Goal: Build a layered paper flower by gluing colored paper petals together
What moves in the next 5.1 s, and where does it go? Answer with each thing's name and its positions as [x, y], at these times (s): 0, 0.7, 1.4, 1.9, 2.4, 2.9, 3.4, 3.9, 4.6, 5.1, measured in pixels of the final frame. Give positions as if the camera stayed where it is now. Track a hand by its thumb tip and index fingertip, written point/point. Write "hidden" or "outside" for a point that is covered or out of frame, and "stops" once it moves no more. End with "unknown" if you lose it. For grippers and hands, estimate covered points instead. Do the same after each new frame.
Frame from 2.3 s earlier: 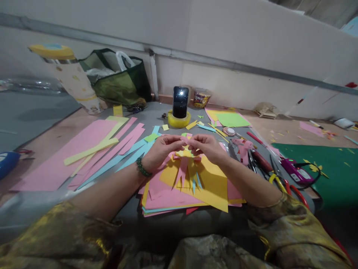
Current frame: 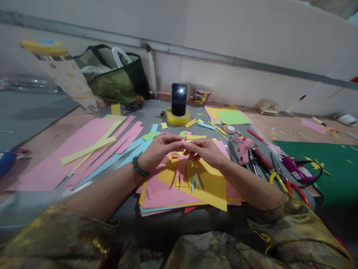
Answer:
small pink paper scrap: [184, 143] [185, 142] [186, 142] [185, 144] [186, 144] [185, 145] [277, 256] hidden hidden hidden
left hand: [189, 144]/[186, 143] [189, 145]/[187, 143] [189, 145]/[187, 143] [188, 146]/[187, 145] [187, 146]/[186, 145] [188, 145]/[186, 143] [187, 142]/[182, 143] [169, 124]/[175, 134] [168, 136]/[173, 132] [178, 139]/[182, 141]
right hand: [181, 143]/[182, 150] [181, 147]/[180, 148] [182, 147]/[180, 150] [181, 148]/[178, 150] [183, 146]/[181, 154] [182, 147]/[183, 152] [288, 266]/outside [243, 246]/[260, 258] [199, 131]/[194, 135] [198, 132]/[195, 136]

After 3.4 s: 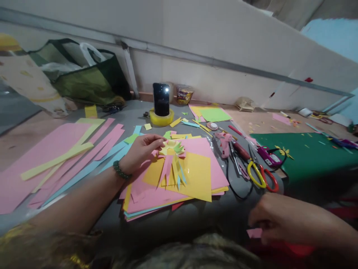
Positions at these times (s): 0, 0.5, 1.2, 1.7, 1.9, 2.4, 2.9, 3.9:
small pink paper petal: [173, 133] [173, 133] [173, 133] [173, 133] [173, 133] [172, 131] [174, 126] [160, 139]
left hand: [170, 141]/[166, 143] [150, 125]/[158, 135] [152, 137]/[157, 133] [163, 140]/[167, 141] [161, 138]/[165, 141] [157, 133]/[157, 141] [157, 133]/[157, 140] [169, 148]/[170, 137]
right hand: [263, 239]/[261, 246] [224, 230]/[239, 237] [184, 129]/[180, 134] [183, 131]/[181, 135] [182, 130]/[178, 133] [173, 131]/[173, 133] [175, 126]/[175, 128] [167, 136]/[165, 136]

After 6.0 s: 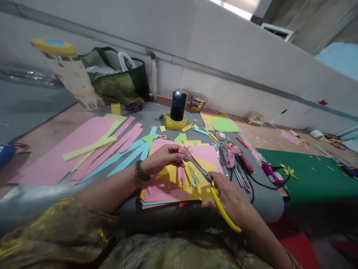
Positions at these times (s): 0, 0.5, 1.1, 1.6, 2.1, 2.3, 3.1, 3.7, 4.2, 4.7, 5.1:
scissors with yellow and red handles: [211, 183] [209, 183] [210, 182] [270, 182] [260, 180] [261, 180] [249, 170] stops
pink hot glue gun: [231, 152] [231, 152] [231, 152] [231, 152] [231, 152] [231, 152] [243, 145] [214, 166] [209, 155] [195, 146] [193, 146]
small pink paper petal: [185, 152] [185, 154] [184, 155] [178, 143] [177, 144] [177, 143] [177, 143] [177, 148] hidden hidden hidden
left hand: [191, 159]/[187, 158] [191, 161]/[188, 160] [192, 161]/[187, 162] [187, 149]/[180, 151] [184, 150]/[180, 142] [185, 148]/[178, 143] [183, 146]/[179, 141] [185, 151]/[179, 149] [175, 169]/[183, 169] [171, 174]/[176, 173] [172, 174]/[177, 173]
right hand: [198, 198]/[204, 178] [198, 197]/[201, 180] [201, 185]/[207, 185] [263, 180]/[266, 181] [257, 182]/[257, 182] [257, 183]/[260, 185] [238, 151]/[237, 153] [209, 177]/[214, 185] [205, 166]/[196, 160] [191, 155]/[196, 160] [189, 156]/[194, 161]

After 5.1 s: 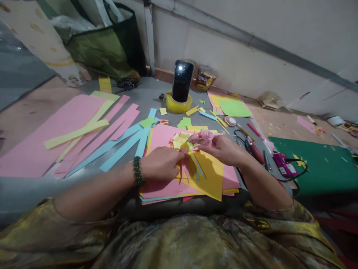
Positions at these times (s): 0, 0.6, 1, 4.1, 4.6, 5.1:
pink hot glue gun: [203, 139] [202, 138] [203, 137] [257, 137] [243, 145] [243, 145]
left hand: [174, 166]/[180, 164] [174, 167]/[181, 164] [174, 167]/[183, 161] [171, 166]/[182, 164] [189, 157]/[188, 142] [185, 157]/[190, 122]
right hand: [195, 146]/[200, 151] [193, 147]/[201, 152] [195, 144]/[203, 151] [243, 137]/[238, 141] [245, 154]/[252, 164] [183, 153]/[181, 158]

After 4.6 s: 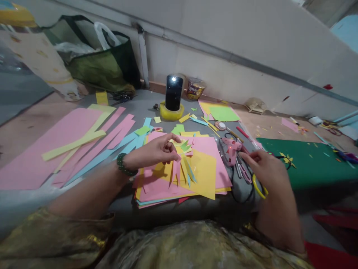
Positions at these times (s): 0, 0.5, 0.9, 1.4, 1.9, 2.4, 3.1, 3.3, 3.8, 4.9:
small pink paper petal: [177, 157] [174, 154] [184, 136] [181, 142] stops
left hand: [182, 158]/[180, 145] [178, 159]/[181, 128] [168, 147]/[175, 145] [170, 155]/[177, 155] [170, 153]/[179, 149] [173, 159]/[175, 160] [177, 166]/[176, 161] [177, 166]/[176, 160] [177, 165]/[180, 146] [176, 164]/[177, 145]
right hand: [233, 153]/[241, 162] [176, 155]/[174, 160] [185, 133]/[187, 133] [182, 140]/[181, 140] [182, 141]/[179, 141] [181, 142]/[179, 142] [182, 142]/[179, 143] [183, 141]/[179, 142] [182, 138]/[180, 139] [188, 146]/[181, 147]

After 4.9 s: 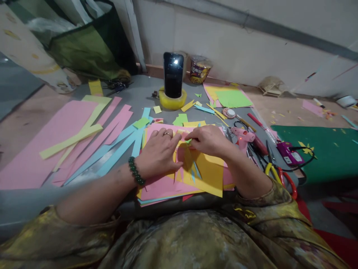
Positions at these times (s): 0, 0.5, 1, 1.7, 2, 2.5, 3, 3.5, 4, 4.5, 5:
left hand: [179, 159]/[179, 138] [180, 157]/[178, 139] [180, 160]/[178, 141] [179, 161]/[179, 140] [178, 161]/[177, 141] [177, 160]/[174, 145] [177, 160]/[174, 140] [177, 159]/[174, 140] [178, 158]/[179, 139] [171, 128]/[172, 126] [165, 123]/[168, 123]
right hand: [192, 139]/[184, 140] [191, 141]/[183, 141] [185, 133]/[186, 134] [183, 132]/[185, 133] [185, 132]/[184, 133] [186, 140]/[184, 143] [186, 139]/[184, 141] [185, 139]/[181, 140] [202, 120]/[195, 119] [209, 115]/[215, 110] unknown

